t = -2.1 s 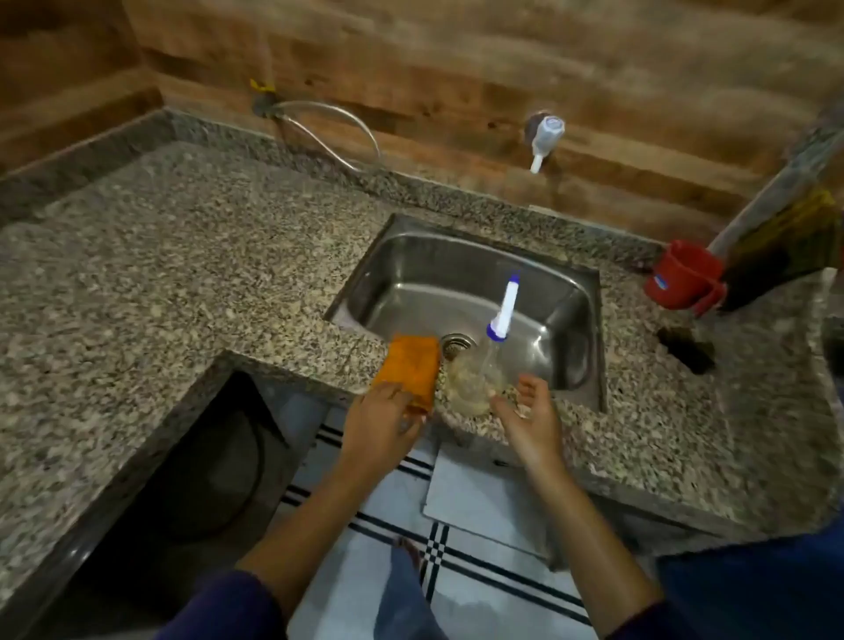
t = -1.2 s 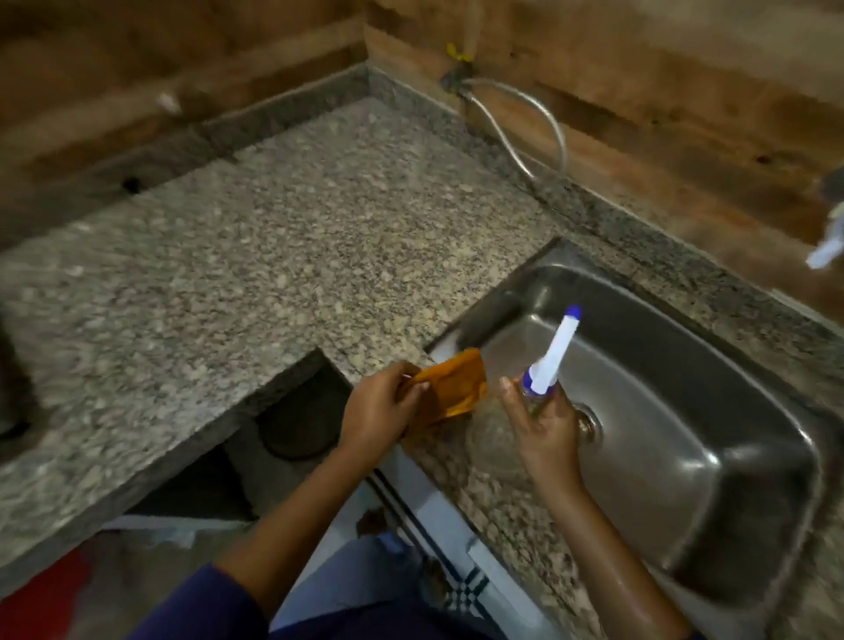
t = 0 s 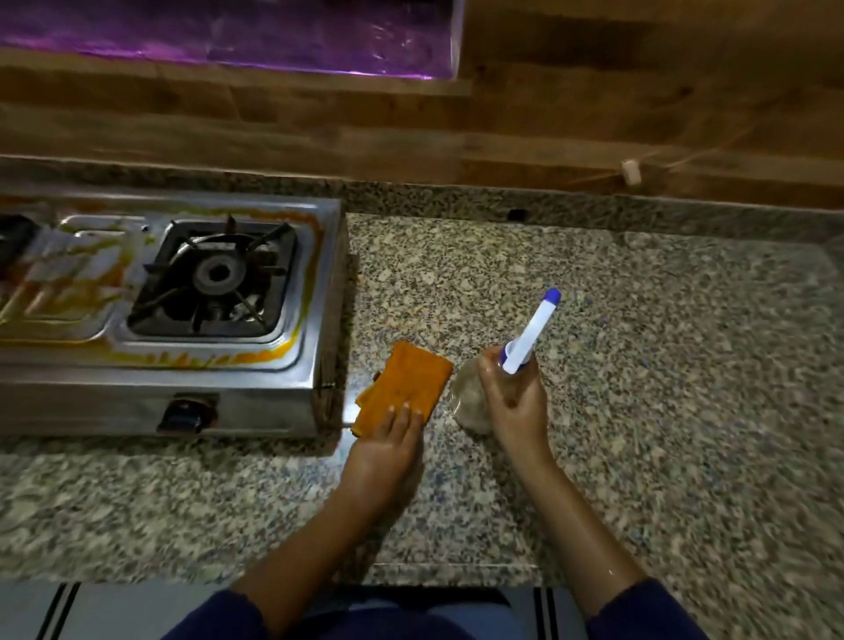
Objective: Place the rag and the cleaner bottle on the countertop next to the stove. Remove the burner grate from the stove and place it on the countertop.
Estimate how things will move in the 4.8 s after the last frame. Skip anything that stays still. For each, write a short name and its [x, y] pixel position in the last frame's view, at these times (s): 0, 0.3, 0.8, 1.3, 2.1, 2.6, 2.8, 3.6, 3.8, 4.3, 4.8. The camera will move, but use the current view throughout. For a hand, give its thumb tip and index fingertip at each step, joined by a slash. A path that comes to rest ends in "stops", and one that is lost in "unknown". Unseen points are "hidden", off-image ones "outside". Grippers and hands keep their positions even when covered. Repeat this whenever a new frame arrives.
black square burner grate: [11, 240] [11, 240] [11, 240] [11, 240] [11, 240] outside outside outside outside outside outside
black square burner grate: [216, 277] [216, 277] [216, 277] [216, 277] [206, 274] [180, 254] [153, 242] outside outside outside outside
left hand: [406, 454]/[409, 424] [429, 472]/[412, 419] [335, 447]/[332, 404] [93, 437]/[84, 390] outside outside outside outside outside outside outside
right hand: [481, 364]/[490, 351] [478, 383]/[510, 352] [447, 435]/[471, 404] [234, 319]/[249, 303] [250, 305]/[251, 287] [221, 283]/[224, 273] [198, 275]/[192, 260] outside outside outside outside

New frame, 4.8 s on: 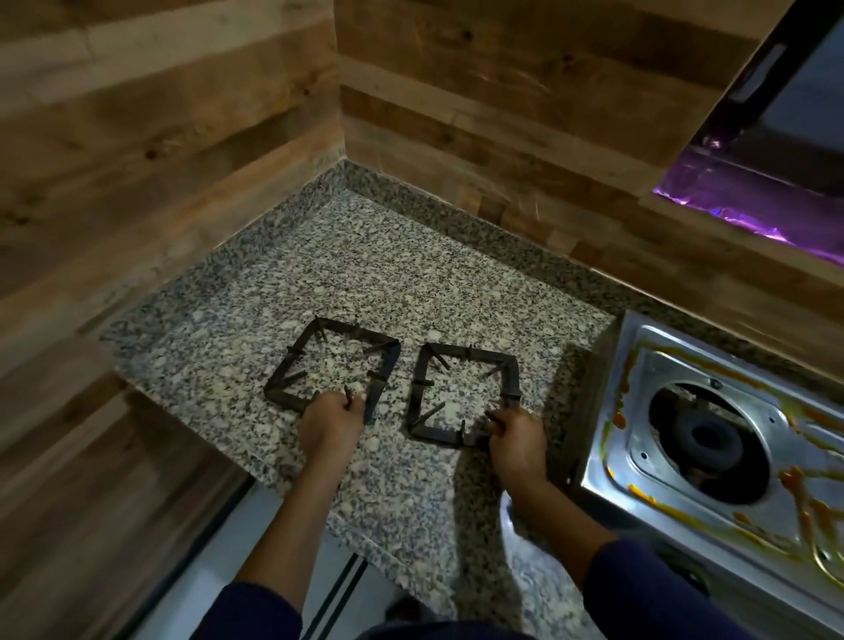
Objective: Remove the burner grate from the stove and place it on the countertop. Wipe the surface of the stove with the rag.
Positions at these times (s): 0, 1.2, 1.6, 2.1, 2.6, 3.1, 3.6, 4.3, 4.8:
left hand: [359, 392]/[354, 425] outside outside outside outside outside outside outside outside
right hand: [503, 430]/[488, 420] outside outside outside outside outside outside outside outside

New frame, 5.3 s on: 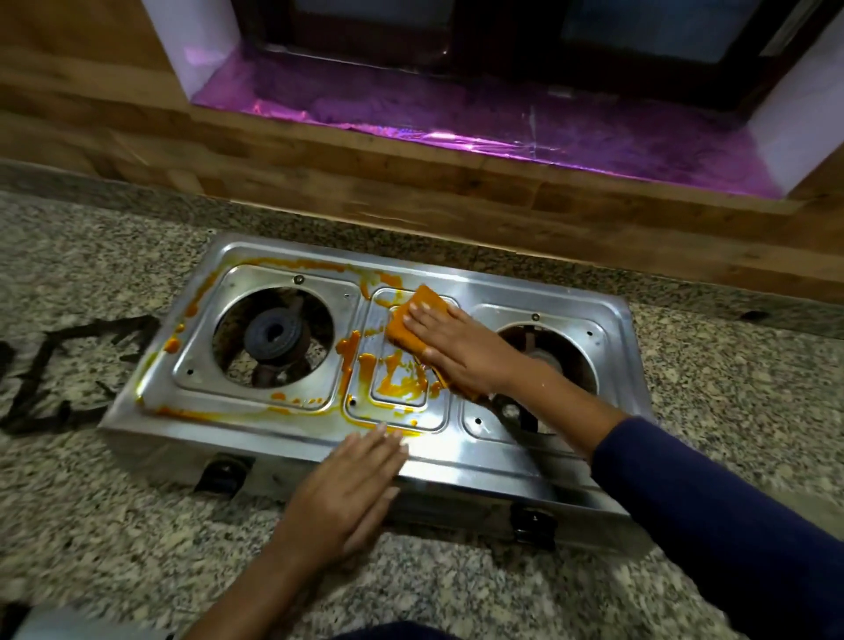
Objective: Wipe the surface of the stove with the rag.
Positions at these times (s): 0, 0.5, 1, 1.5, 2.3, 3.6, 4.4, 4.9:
orange rag: [422, 327] [401, 369] [349, 288] [325, 391] [343, 395] [221, 267] [143, 383] [257, 387]
left hand: [392, 486]/[404, 448] [304, 496]/[314, 452] [260, 496]/[272, 452] [264, 498]/[272, 452] [262, 499]/[273, 455] [65, 466]/[101, 426] [21, 379]/[49, 373] [119, 335]/[151, 322]
right hand: [426, 345]/[411, 312] [370, 372]/[406, 339] [341, 304]/[339, 276] [310, 420]/[310, 375] [349, 415]/[330, 380] [185, 271]/[225, 246] [112, 421]/[128, 373] [230, 413]/[255, 371]

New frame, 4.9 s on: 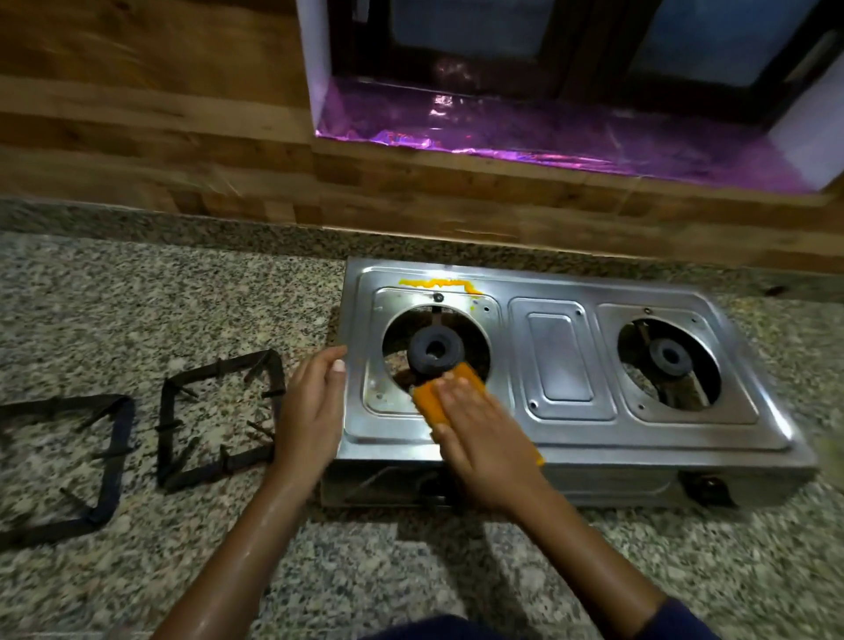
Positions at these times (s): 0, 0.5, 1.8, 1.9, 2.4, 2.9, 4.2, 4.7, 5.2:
orange rag: [455, 399] [505, 292] [411, 382] [429, 328] [364, 274] [369, 439] [544, 413] [546, 408] [738, 386]
left hand: [339, 364]/[349, 349] [363, 378]/[351, 338] [301, 357]/[335, 334] [324, 370]/[337, 341] [340, 383]/[321, 338] [329, 394]/[317, 343] [392, 391]/[370, 354] [458, 393]/[429, 361] [638, 413]/[608, 369]
right hand: [441, 427]/[441, 385] [484, 296]/[497, 270] [418, 357]/[410, 349] [436, 301]/[428, 296] [363, 287]/[371, 253] [367, 463]/[353, 417] [537, 420]/[543, 386] [560, 426]/[551, 384] [749, 387]/[762, 360]

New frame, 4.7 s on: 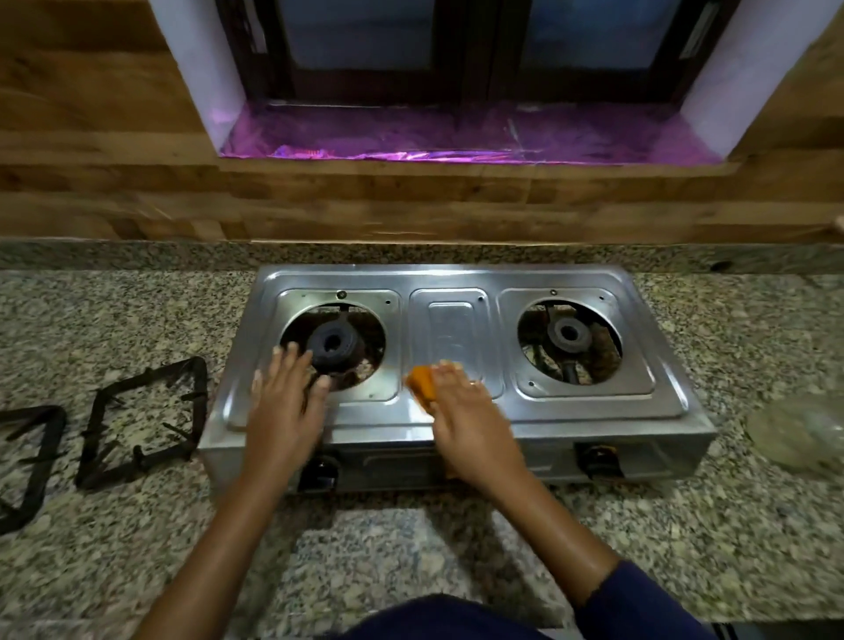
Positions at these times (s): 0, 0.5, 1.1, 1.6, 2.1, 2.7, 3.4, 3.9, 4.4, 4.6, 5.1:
orange rag: [429, 391] [641, 359] [513, 257] [436, 321] [326, 292] [351, 311] [222, 414] [456, 437] [744, 457] [740, 475] [752, 493]
left hand: [324, 377]/[312, 352] [515, 389]/[499, 350] [507, 390]/[498, 355] [399, 383]/[393, 354] [270, 406]/[252, 377] [237, 405]/[249, 377] [118, 367]/[202, 352] [429, 410]/[447, 397] [692, 458]/[670, 420] [687, 470]/[672, 421] [688, 468]/[673, 418]
right hand: [438, 406]/[436, 367] [648, 358]/[663, 331] [514, 260]/[522, 243] [434, 336]/[420, 306] [332, 293]/[317, 272] [367, 316]/[350, 295] [216, 449]/[189, 414] [485, 466]/[451, 435] [764, 464]/[742, 422] [737, 479]/[739, 444] outside

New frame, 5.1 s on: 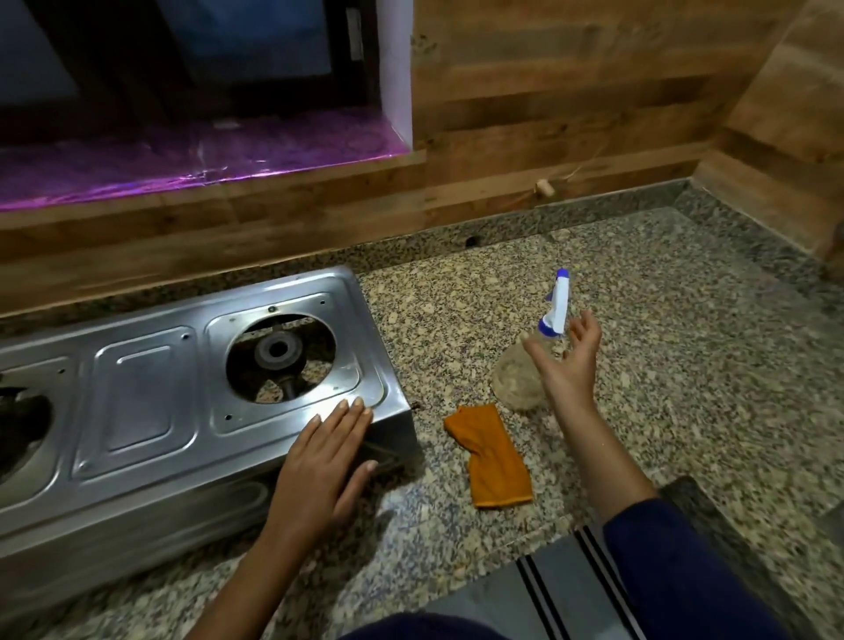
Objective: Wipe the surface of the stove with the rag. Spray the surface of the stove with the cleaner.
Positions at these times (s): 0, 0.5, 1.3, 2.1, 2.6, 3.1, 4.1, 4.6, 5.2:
clear spray bottle with white and blue nozzle: [529, 364] [512, 401] [399, 553] [243, 594] [202, 572] [317, 541] [442, 565] [496, 438] [458, 346]
left hand: [373, 459]/[367, 410] [319, 486]/[313, 432] [212, 510]/[209, 458] outside outside [73, 523]/[49, 478] [243, 458]/[232, 416] [297, 441]/[275, 402] [297, 444]/[275, 412]
right hand: [527, 338]/[581, 311] [499, 353]/[492, 324] [296, 507]/[291, 497] [27, 620]/[20, 611] outside [201, 490]/[199, 478] [392, 508]/[392, 480] [480, 383]/[473, 349] [432, 320]/[453, 307]

